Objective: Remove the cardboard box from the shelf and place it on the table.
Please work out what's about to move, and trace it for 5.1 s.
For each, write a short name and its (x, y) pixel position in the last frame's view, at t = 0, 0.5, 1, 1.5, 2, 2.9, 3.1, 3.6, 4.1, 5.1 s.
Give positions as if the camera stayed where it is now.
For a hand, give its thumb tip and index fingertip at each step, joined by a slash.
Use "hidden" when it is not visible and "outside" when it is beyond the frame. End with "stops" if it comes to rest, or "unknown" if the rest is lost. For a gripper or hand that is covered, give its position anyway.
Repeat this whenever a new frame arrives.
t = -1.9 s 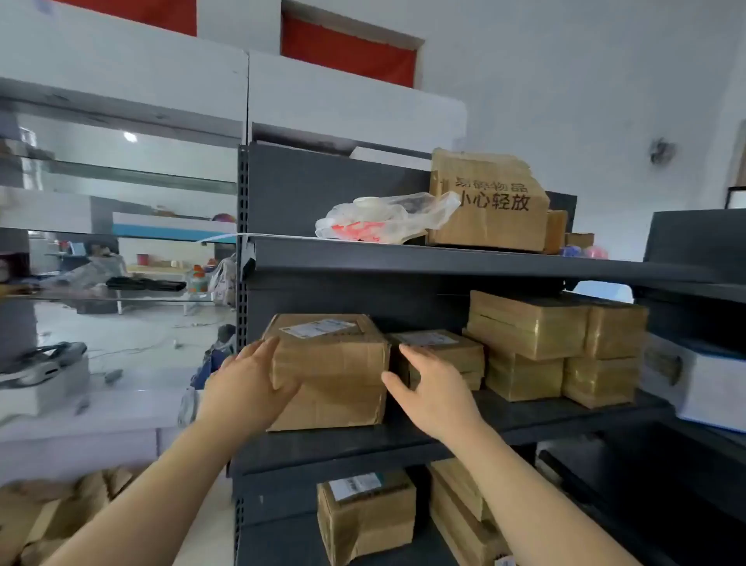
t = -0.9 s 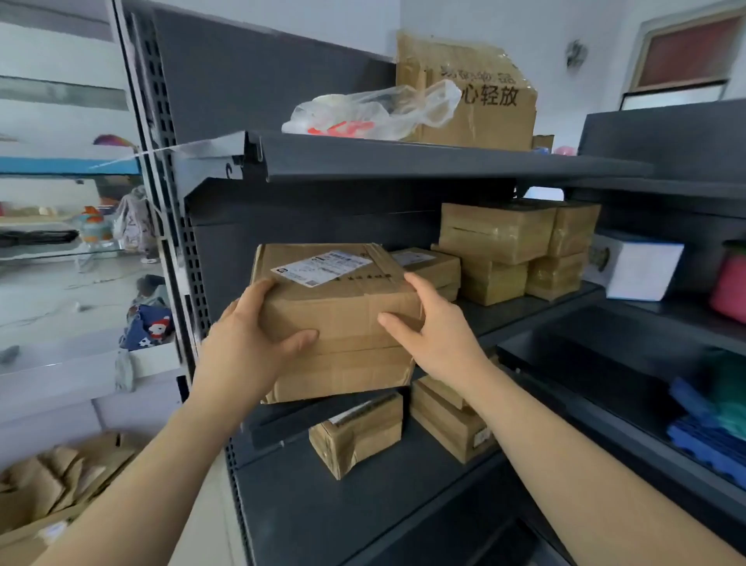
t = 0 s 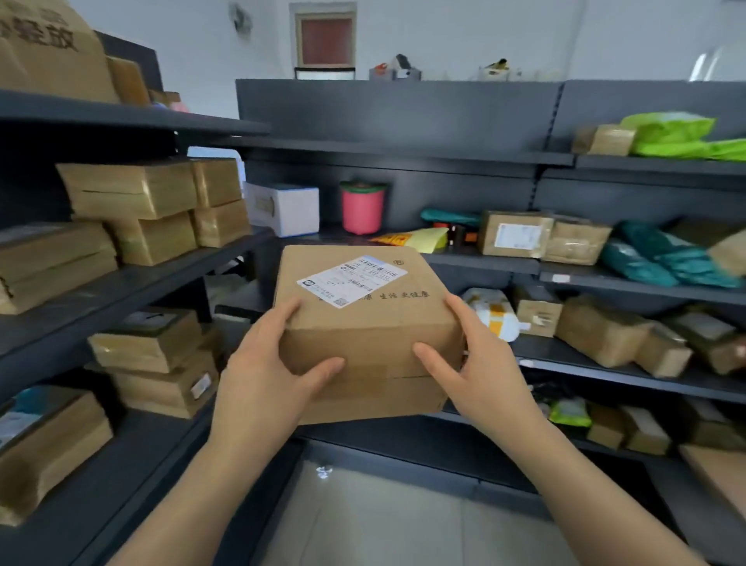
large cardboard box with slanted label: (364, 330) (707, 414) outside outside outside outside outside stops
left hand: (341, 361)/(298, 294) (672, 438)/(626, 358) outside outside outside outside outside outside (596, 339)/(580, 321) (162, 286)/(126, 274)
right hand: (416, 346)/(446, 289) outside outside outside outside outside outside outside (623, 337)/(622, 317) (214, 271)/(204, 253)

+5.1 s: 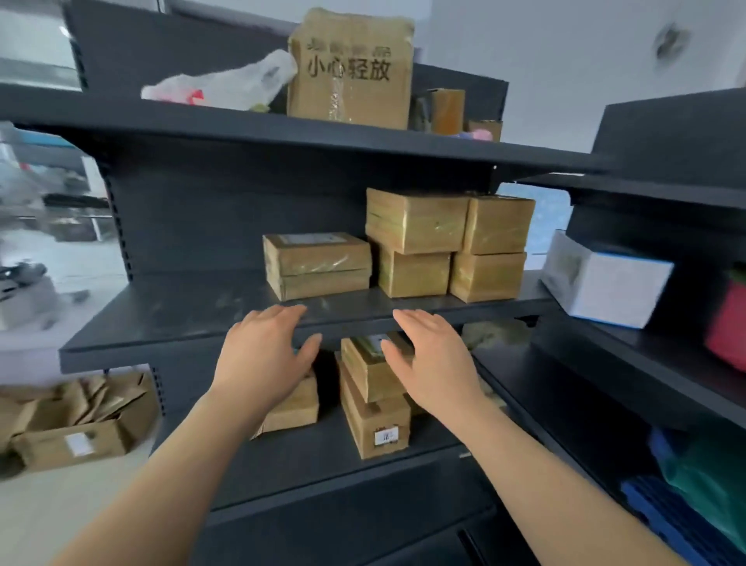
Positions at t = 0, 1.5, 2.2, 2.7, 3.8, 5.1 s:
small cardboard box with white label: (317, 264) (300, 267) (261, 301) outside hidden hidden
left hand: (319, 333)/(303, 304) (289, 245)/(276, 250) (264, 299)/(265, 274) (498, 553)/(511, 482) unknown
right hand: (387, 338)/(396, 309) (320, 254)/(344, 245) (316, 320)/(363, 289) outside unknown

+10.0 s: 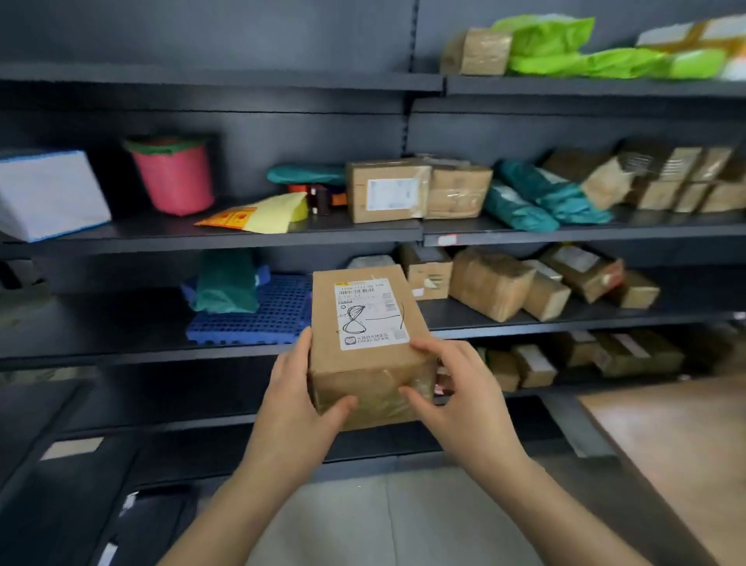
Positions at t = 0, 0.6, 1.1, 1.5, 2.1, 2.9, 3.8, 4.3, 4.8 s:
taped cardboard box marked 8: (368, 345) outside outside outside outside stops
left hand: (355, 397)/(308, 320) outside outside (727, 456)/(740, 404) (719, 423)/(724, 406) (491, 385)/(483, 366) outside outside outside
right hand: (399, 394)/(408, 342) outside outside outside outside (527, 369)/(524, 350) outside outside outside

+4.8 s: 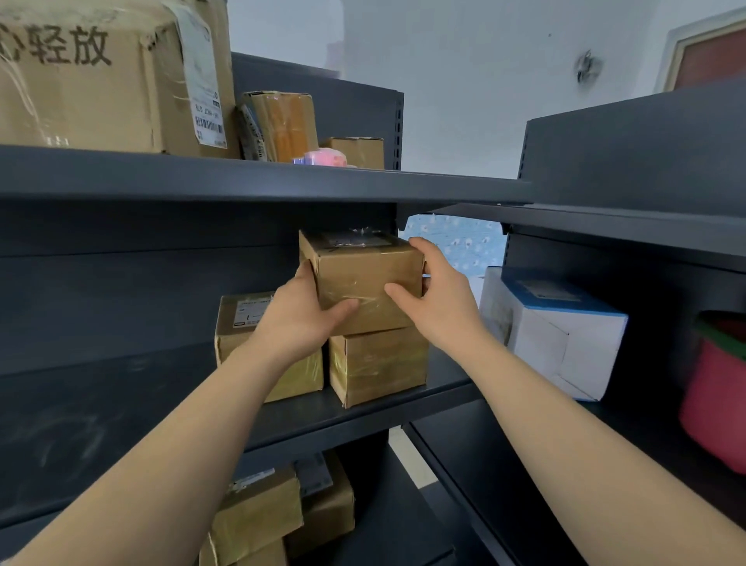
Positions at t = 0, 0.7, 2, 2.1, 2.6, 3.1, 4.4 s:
taped cardboard box marked 1-6: (364, 281) (397, 401) hidden hidden hidden hidden hidden
left hand: (358, 298)/(329, 268) (381, 487)/(349, 352) unknown
right hand: (385, 283)/(408, 237) (441, 478)/(496, 394) unknown

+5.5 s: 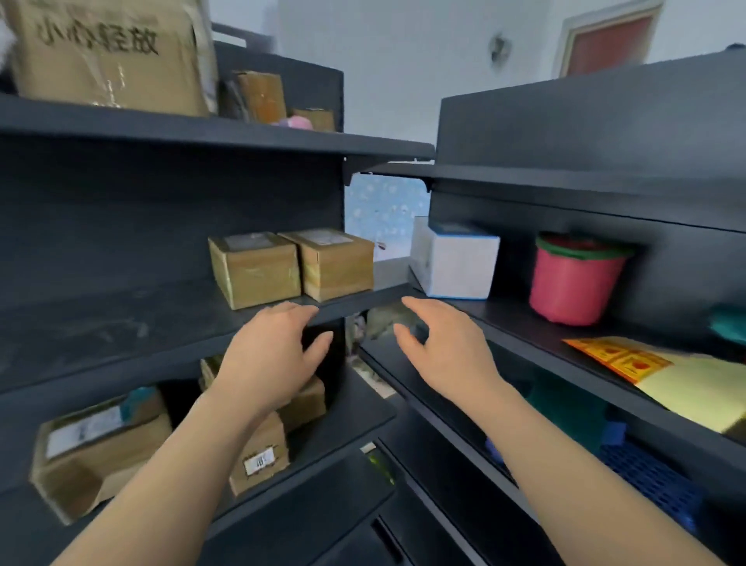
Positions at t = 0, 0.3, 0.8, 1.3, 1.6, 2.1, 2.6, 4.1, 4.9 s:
taped cardboard box with red-marked label: (332, 263) (332, 263) (331, 256) (362, 250) (417, 266) (532, 395) hidden hidden hidden
left hand: (330, 329)/(319, 301) (317, 279)/(301, 265) (331, 265)/(313, 250) (354, 267)/(338, 232) (403, 294)/(396, 243) (493, 438)/(503, 355) unknown
right hand: (397, 321)/(402, 291) (368, 270)/(374, 247) (350, 257)/(360, 229) (378, 259)/(391, 230) (437, 288)/(454, 255) (555, 452)/(609, 407) unknown

